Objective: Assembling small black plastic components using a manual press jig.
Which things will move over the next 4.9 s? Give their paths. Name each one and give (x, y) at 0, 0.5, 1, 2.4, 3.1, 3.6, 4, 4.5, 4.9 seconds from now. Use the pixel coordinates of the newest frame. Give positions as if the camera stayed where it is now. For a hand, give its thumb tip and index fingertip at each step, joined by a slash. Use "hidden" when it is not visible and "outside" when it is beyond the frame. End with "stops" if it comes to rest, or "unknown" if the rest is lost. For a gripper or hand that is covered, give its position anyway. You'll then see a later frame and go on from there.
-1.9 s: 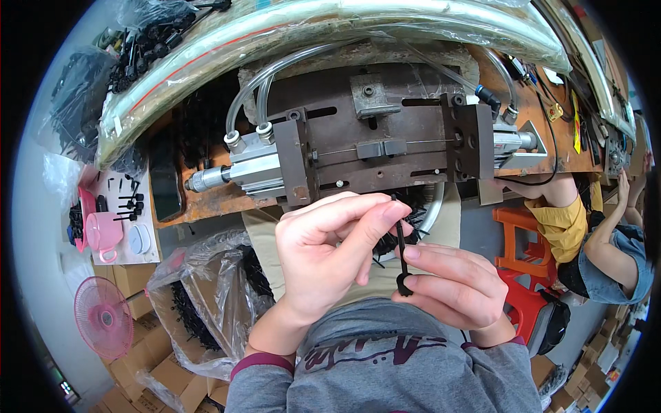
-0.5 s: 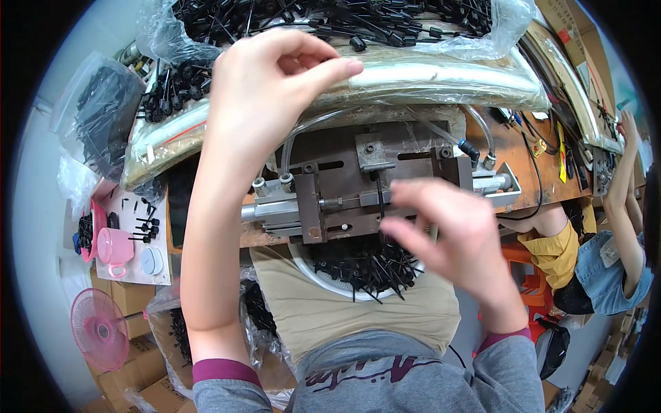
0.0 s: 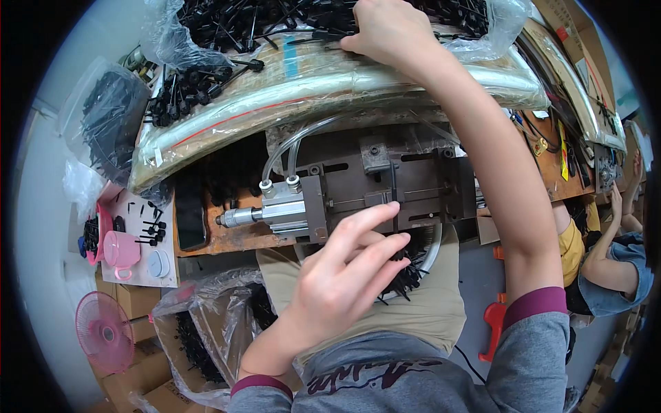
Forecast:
bunch of black plastic stems: hidden hidden hidden hidden (425, 223) (459, 226) (468, 230) (454, 241) (466, 233)
left hand: (397, 265)/(401, 238) (388, 261)/(388, 243) (392, 247)/(390, 230) (417, 300)/(411, 261) (382, 270)/(389, 238) (381, 260)/(383, 240) (393, 247)/(390, 230) (405, 278)/(415, 236) (395, 277)/(392, 252)
right hand: (348, 43)/(369, 25) (402, 51)/(397, 34) (395, 48)/(396, 35) outside (432, 201)/(412, 193) (475, 204)/(458, 199) (489, 217)/(475, 212) (473, 225)/(461, 220) (480, 226)/(471, 213)

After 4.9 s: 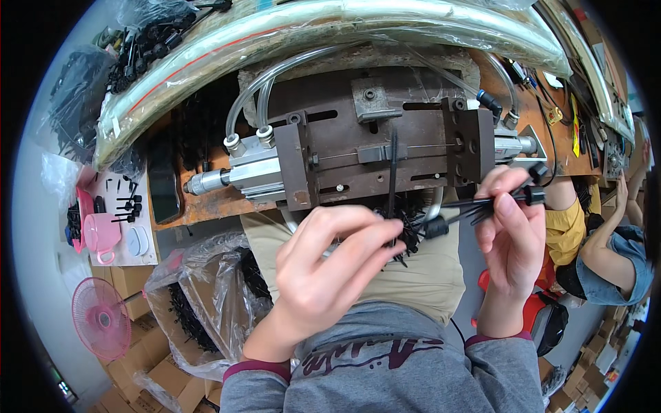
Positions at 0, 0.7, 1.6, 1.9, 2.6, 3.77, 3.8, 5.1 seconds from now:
bunch of black plastic stems: (483, 204) (502, 219) (491, 209) (507, 206) (475, 217) (452, 226) (446, 224) (378, 163)
black plastic stem with knob: (393, 173) (381, 144) hidden hidden hidden hidden hidden hidden
black plastic stem with knob: hidden hidden (391, 147) (380, 144) (382, 157) hidden hidden hidden
left hand: (394, 250)/(392, 223) (388, 214)/(388, 194) (390, 216)/(392, 194) (386, 212)/(387, 189) (415, 253)/(417, 214) (390, 214)/(388, 194) (389, 213)/(387, 194) (396, 293)/(387, 274)
right hand: (500, 197)/(490, 179) (475, 213)/(490, 194) (461, 202)/(480, 187) (489, 205)/(506, 188) (490, 214)/(487, 199) (435, 247)/(462, 219) (429, 246)/(449, 221) (426, 78)/(433, 42)

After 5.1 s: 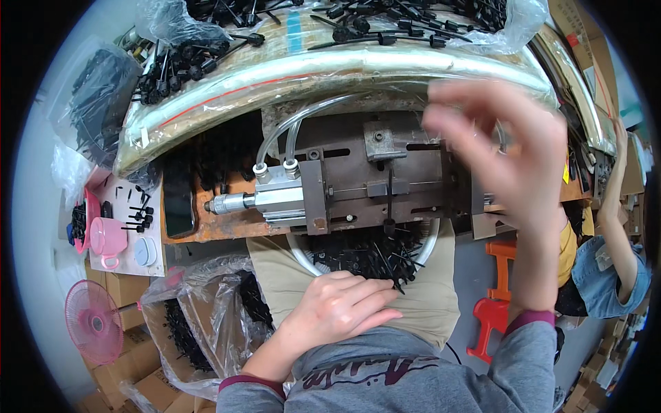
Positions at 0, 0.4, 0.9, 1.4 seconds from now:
right hand: (431, 127)/(439, 96) (371, 11)/outside (367, 17)/(357, 0) outside

